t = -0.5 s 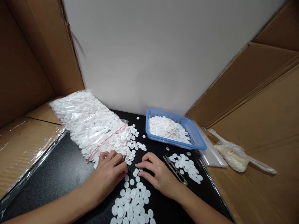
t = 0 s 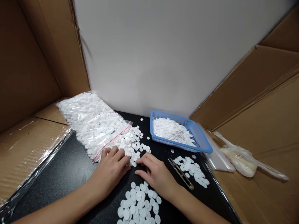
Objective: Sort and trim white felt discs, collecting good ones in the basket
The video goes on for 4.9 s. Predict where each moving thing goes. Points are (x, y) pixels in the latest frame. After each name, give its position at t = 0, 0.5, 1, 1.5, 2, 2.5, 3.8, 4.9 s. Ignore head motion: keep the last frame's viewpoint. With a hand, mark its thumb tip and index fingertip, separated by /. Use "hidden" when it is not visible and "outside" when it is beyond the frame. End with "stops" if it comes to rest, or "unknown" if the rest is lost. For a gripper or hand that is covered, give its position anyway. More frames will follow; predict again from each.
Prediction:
left hand: (126, 164)/(126, 165) (127, 171)/(127, 175) (126, 165)/(125, 169) (129, 169)/(131, 175) (132, 176)/(133, 179) (131, 172)/(130, 180) (126, 172)/(115, 180) (117, 164)/(128, 157)
right hand: (136, 168)/(135, 165) (141, 164)/(140, 168) (143, 170)/(147, 175) (143, 164)/(140, 169) (140, 168)/(133, 169) (133, 171)/(135, 175) (148, 165)/(145, 170) outside/(151, 194)

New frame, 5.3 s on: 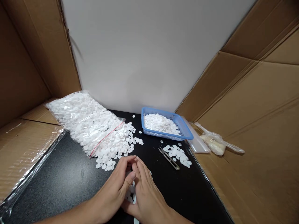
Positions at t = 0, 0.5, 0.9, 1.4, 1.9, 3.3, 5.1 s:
handful of white felt discs: (132, 192) (134, 189) (132, 183) (130, 184) (154, 117) hidden hidden
left hand: (134, 172)/(137, 159) (132, 164)/(138, 159) (133, 159)/(140, 158) (125, 151)/(137, 160) (126, 152)/(138, 160) (134, 156)/(141, 164) unknown
right hand: (120, 200)/(130, 159) outside/(134, 167) (116, 192)/(117, 164) (112, 188)/(117, 188) (145, 109)/(146, 105) (130, 186)/(134, 184) (117, 162)/(108, 155)

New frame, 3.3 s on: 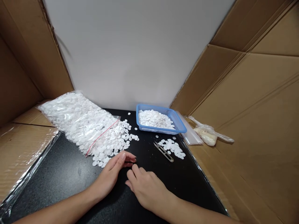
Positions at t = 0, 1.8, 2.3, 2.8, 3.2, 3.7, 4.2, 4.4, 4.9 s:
white felt disc: hidden hidden (171, 183) (171, 183) (171, 183) (171, 183) (171, 183) (141, 175) (140, 174)
right hand: (127, 182)/(131, 179) (113, 159)/(104, 154) (117, 167)/(114, 165) (179, 190)/(173, 185) (173, 185)/(174, 189) (153, 185)/(155, 200) unknown

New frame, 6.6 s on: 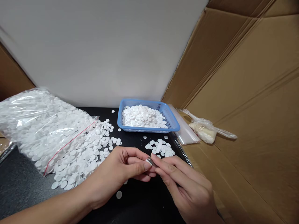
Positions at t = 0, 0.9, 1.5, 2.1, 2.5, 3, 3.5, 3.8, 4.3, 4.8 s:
metal thread snips: (155, 165) (154, 167) (154, 168) (153, 170) (152, 173) (157, 157) (151, 163) (150, 163) (152, 168) (155, 174)
white felt disc: (149, 162) (147, 164) (148, 166) (147, 170) (144, 174) (143, 171) (127, 191) (117, 205) outside outside
white felt disc: (125, 182) (125, 182) (125, 182) (125, 182) (125, 182) (125, 182) (125, 182) (125, 182) (125, 182) (122, 200)
left hand: (159, 162)/(156, 165) (157, 164)/(155, 169) (157, 167)/(156, 171) (155, 170)/(156, 175) (152, 176)/(154, 180) (152, 175)/(151, 172) (150, 162)/(143, 168) (105, 207)/(117, 200) (75, 202)/(83, 206) (62, 213)/(61, 223)
right hand: (163, 167)/(150, 154) (161, 168)/(148, 157) (162, 170)/(149, 158) (161, 171)/(147, 162) (160, 175)/(146, 166) (158, 158)/(151, 147) (151, 161)/(145, 154) (149, 161)/(145, 155) (138, 174)/(130, 178) (118, 202)/(108, 203)

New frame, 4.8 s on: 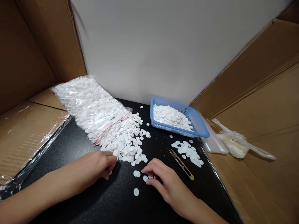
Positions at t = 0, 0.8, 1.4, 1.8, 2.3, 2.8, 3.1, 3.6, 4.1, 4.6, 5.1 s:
metal thread snips: (182, 166) (182, 166) (178, 153) (177, 153) (179, 151) (173, 154) (172, 154) (173, 156) (172, 158) stops
white felt disc: (150, 177) (146, 177) (169, 151) (165, 146) (164, 148) (168, 151) (168, 152) (168, 153) (168, 155) (167, 156) (167, 158)
left hand: (106, 172)/(108, 178) (142, 178)/(144, 174) (181, 150)/(169, 155) (173, 145)/(167, 143) (173, 144)/(169, 148) (179, 148)/(173, 153) (178, 149)/(173, 155) (179, 151)/(174, 156) (179, 154)/(175, 158) (177, 155)/(175, 158) (177, 157)/(177, 162)
right hand: (150, 177)/(144, 175) (149, 177)/(150, 180) (179, 153)/(181, 155) (179, 156)/(181, 153) (183, 151)/(174, 135) (181, 156)/(171, 144) (181, 156)/(170, 144) (181, 156)/(170, 145) (182, 158)/(170, 149) (183, 158)/(171, 147) (182, 159)/(170, 150)

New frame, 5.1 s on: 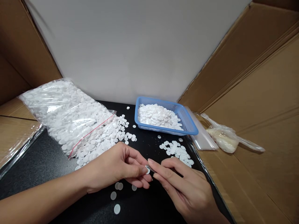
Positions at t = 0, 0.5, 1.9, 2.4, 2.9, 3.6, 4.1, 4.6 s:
metal thread snips: (153, 170) (153, 172) (166, 161) stops
left hand: (154, 170)/(155, 175) (156, 172)/(155, 177) (106, 205)/(93, 218) (71, 210)/(82, 213) (105, 201)/(112, 207) (112, 183)/(108, 190) (106, 183)/(107, 187) (109, 185)/(113, 195)
right hand: (162, 171)/(148, 160) (162, 171)/(148, 162) (138, 179)/(134, 187) (119, 200)/(111, 199) (119, 191)/(123, 200) (130, 188)/(131, 194) (125, 174)/(124, 177) (132, 180)/(132, 188)

